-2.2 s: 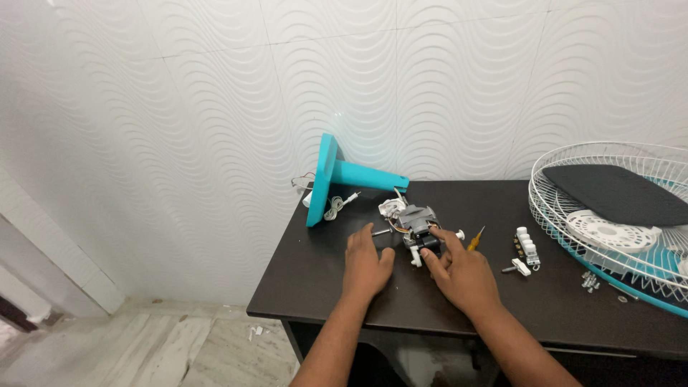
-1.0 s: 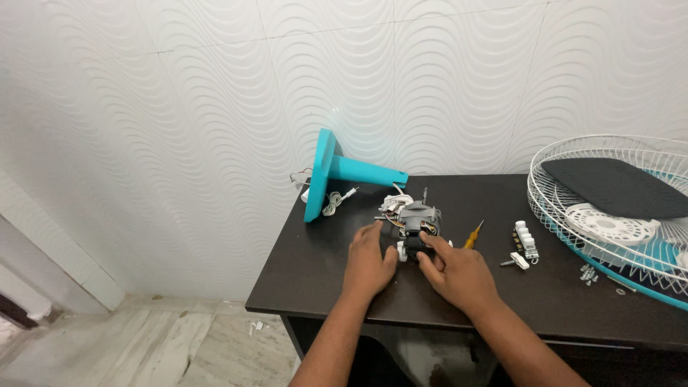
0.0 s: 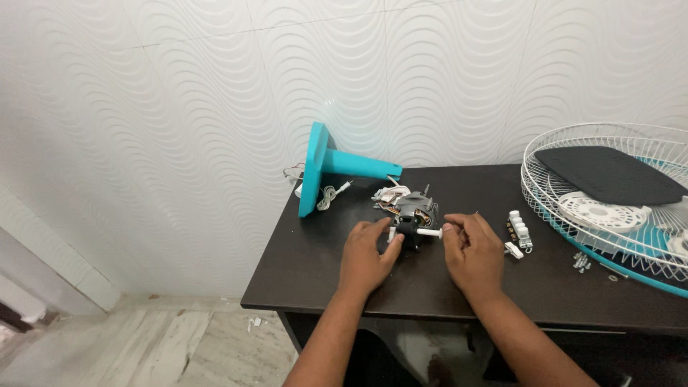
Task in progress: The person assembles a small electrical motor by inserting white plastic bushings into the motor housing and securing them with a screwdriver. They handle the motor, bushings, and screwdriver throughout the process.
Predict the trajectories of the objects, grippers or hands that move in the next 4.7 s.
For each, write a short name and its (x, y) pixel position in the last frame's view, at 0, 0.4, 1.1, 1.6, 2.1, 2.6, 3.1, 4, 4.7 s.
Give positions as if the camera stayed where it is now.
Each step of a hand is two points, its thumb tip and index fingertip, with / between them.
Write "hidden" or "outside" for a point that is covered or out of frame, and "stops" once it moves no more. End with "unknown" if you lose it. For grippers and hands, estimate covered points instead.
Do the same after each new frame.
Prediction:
left hand: (398, 237)/(386, 220) (398, 236)/(378, 212) (407, 248)/(402, 219) (387, 237)/(383, 210) (382, 233)/(372, 202) (385, 237)/(368, 204) (390, 235)/(386, 218) (376, 227)/(372, 218) (374, 225)/(369, 220)
right hand: (448, 226)/(450, 219) (440, 232)/(433, 226) (438, 233)/(431, 226) (440, 233)/(432, 231) (452, 230)/(457, 203) (439, 233)/(441, 213) (438, 232)/(439, 220) (461, 225)/(464, 221) (457, 225)/(460, 226)

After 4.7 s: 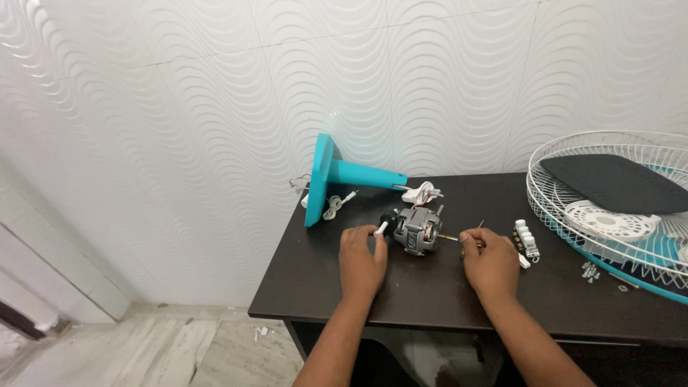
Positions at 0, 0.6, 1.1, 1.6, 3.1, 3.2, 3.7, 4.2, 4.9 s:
right hand: (464, 235)/(467, 235) (456, 240)/(462, 239) (459, 248)/(462, 241) (461, 241)/(465, 241) (469, 250)/(463, 235) (470, 248)/(466, 233) (461, 242)/(463, 241) stops

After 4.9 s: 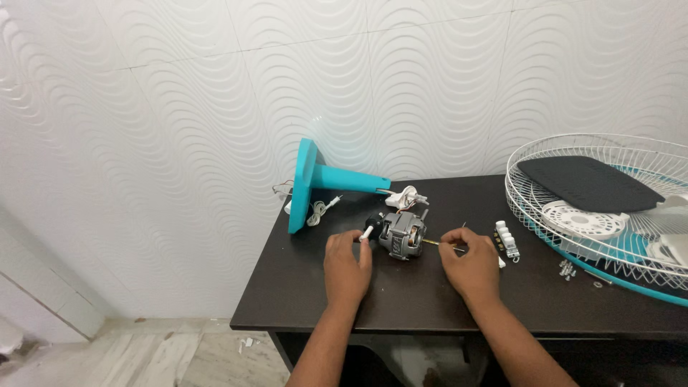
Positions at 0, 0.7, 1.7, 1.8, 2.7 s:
right hand: (445, 246)/(446, 242) (441, 251)/(442, 238) (442, 245)/(446, 225) (444, 254)/(447, 226) (444, 243)/(445, 245)

